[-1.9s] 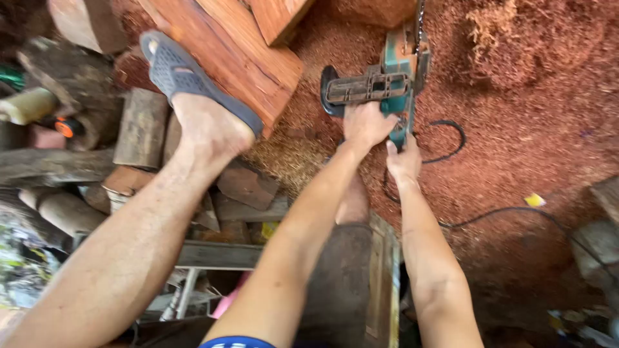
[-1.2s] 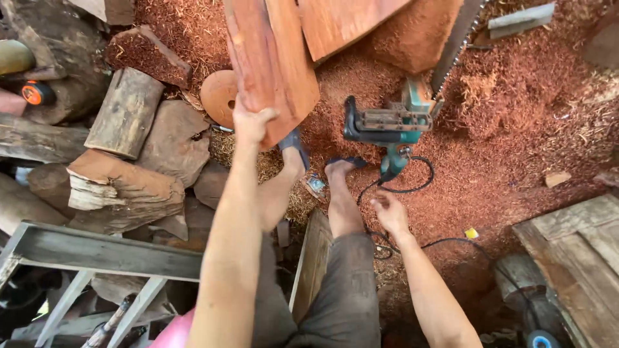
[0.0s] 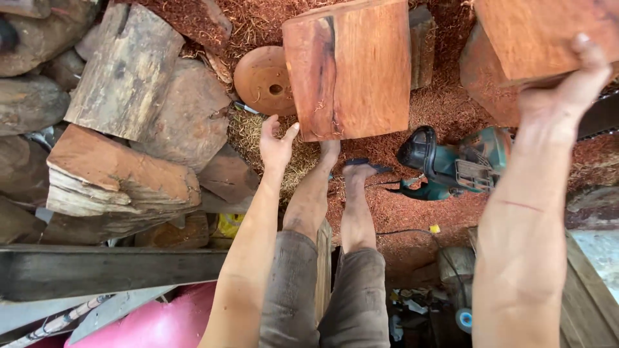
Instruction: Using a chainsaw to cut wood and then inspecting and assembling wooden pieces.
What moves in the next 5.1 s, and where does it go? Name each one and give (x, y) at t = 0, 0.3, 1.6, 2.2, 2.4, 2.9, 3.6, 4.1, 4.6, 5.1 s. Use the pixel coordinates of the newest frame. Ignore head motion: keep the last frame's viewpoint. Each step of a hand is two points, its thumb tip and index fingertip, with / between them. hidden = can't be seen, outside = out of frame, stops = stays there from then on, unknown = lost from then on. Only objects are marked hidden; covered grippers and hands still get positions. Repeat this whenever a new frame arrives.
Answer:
thin reddish wood slab with gray weathered back: (546, 34) (507, 103) outside (443, 305) (438, 319) (435, 318) (433, 282) (424, 274) (523, 337) outside
left hand: (299, 125)/(277, 113) (355, 142)/(374, 124) (385, 347)/(401, 334) (395, 313)/(388, 272) (389, 311)/(383, 259) (343, 327)/(360, 264) (375, 275)/(380, 246) (373, 273)/(377, 242) outside (410, 316)/(397, 282)
right hand: (571, 46)/(577, 28) (521, 184)/(553, 126) outside/(480, 328) (463, 317)/(470, 293) outside/(487, 290) outside/(489, 292) (497, 288)/(475, 266) (480, 282)/(457, 257) (483, 263)/(455, 243) (531, 339)/(502, 296)

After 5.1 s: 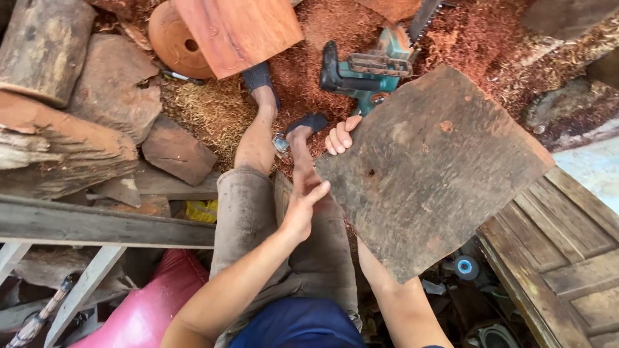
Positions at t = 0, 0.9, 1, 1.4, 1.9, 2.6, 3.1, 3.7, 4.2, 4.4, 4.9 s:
thin reddish wood slab with gray weathered back: (430, 166) (339, 123) (327, 123) (269, 113) (258, 163) outside outside stops
thick reddish wood block with a sawn slot: (240, 29) (240, 29) (240, 29) (240, 29) (240, 29) (240, 29) (240, 29) outside (285, 15) (293, 29) (294, 34)
left hand: (326, 185)/(319, 171) (295, 164)/(285, 137) (289, 167)/(276, 141) (250, 176)/(230, 181) (214, 218)/(207, 188) outside unknown
right hand: (421, 148)/(397, 133) (377, 159)/(375, 142) (369, 156)/(365, 142) (313, 140)/(313, 131) (301, 126)/(292, 89) (294, 122)/(302, 112) (302, 51)/(313, 31) (283, 14)/outside (314, 19)/outside (314, 23)/outside outside

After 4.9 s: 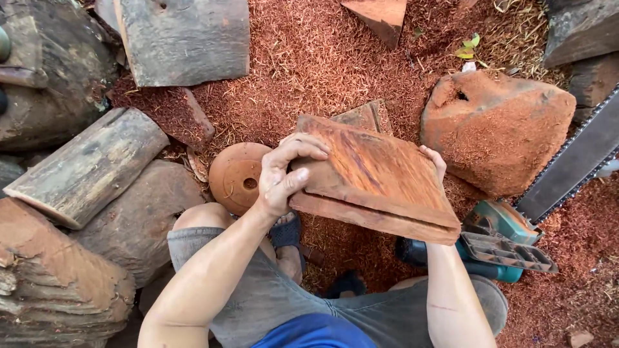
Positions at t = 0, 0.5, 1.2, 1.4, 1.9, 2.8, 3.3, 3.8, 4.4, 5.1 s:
thick reddish wood block with a sawn slot: (372, 179) (419, 105) (385, 163) (396, 168) (392, 173) (410, 151) (406, 164) (408, 154) (425, 172) (403, 158)
left hand: (309, 177)/(322, 158) (316, 71)/(344, 58) (317, 88)/(322, 69) (326, 100)/(333, 85) (329, 101)/(331, 109) (346, 115)/(334, 62) (366, 120)/(346, 113) (363, 112)/(367, 117) (418, 112)/(407, 27) (365, 84)/(357, 27)
right hand: (430, 152)/(418, 151) (416, 155)/(440, 135) (496, 185)/(448, 155) (519, 182)/(454, 152) (503, 183)/(456, 160) (506, 182)/(472, 151) (490, 187)/(473, 166) (421, 208)/(442, 157) (388, 240)/(434, 168) (420, 245)/(433, 199)

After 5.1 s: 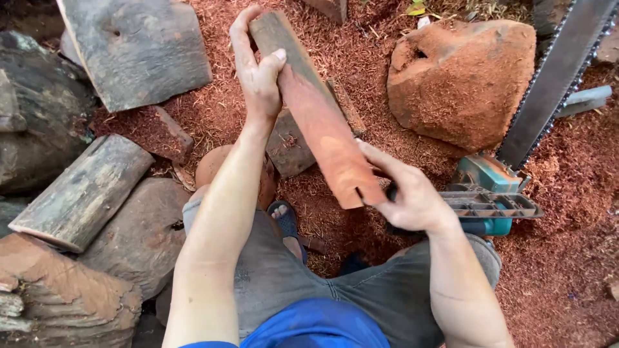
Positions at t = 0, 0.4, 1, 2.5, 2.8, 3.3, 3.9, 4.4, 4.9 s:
thick reddish wood block with a sawn slot: (314, 111) (317, 109) (321, 104) outside (255, 18) (279, 35) (279, 35) (279, 25) (303, 87)
left hand: (278, 59)/(255, 11) (283, 51)/(248, 5) (249, 42)/(231, 15) (165, 132)/(167, 136) (171, 146)/(173, 151) (149, 111)/(145, 104) (427, 143)/(410, 127) (315, 15)/(270, 12) (268, 57)/(292, 69)
right hand: (368, 196)/(364, 146) (373, 202)/(375, 145) (367, 206)/(378, 149) outside outside outside (425, 307)/(436, 300) (391, 242)/(397, 232) (447, 2)/(458, 18)

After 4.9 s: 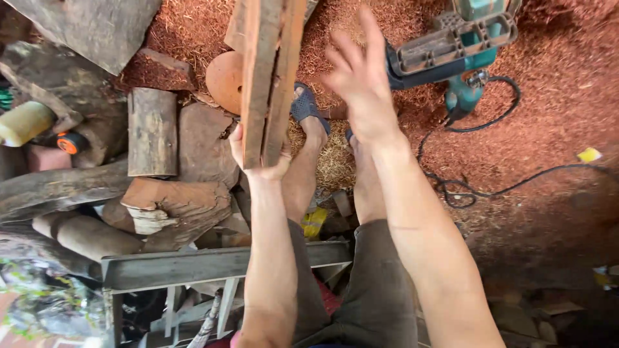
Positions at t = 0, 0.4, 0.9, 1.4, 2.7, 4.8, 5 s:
teal electric chainsaw: (469, 43) (469, 43) (469, 43) (469, 43) (469, 43) (451, 197) (448, 196)
thick reddish wood block with a sawn slot: (271, 72) (270, 90) (279, 94) (297, 90) (260, 19) hidden hidden
left hand: (238, 124)/(256, 104) (234, 140)/(262, 126) (248, 133)/(269, 130) (245, 119)/(271, 118) (275, 28)/(225, 26) unknown
right hand: (332, 83)/(364, 20) (208, 70)/(220, 20) (195, 62)/(203, 49) unknown

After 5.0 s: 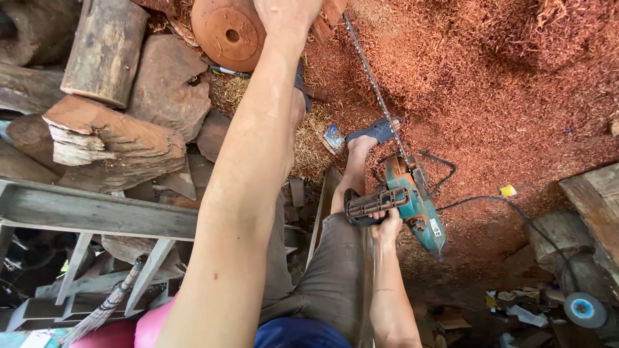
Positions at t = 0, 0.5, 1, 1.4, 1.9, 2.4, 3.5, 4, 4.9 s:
teal electric chainsaw: (406, 193) (407, 192) (392, 145) (358, 88) (355, 77) (347, 72) (357, 75) stops
thick reddish wood block with a sawn slot: hidden (325, 8) (319, 15) outside outside outside (308, 2) stops
right hand: (390, 203)/(387, 209) (391, 200)/(388, 206) (368, 151)/(366, 157) (335, 90)/(332, 94) (338, 101)/(336, 95) (369, 138)/(395, 111) (378, 147)/(388, 134) stops

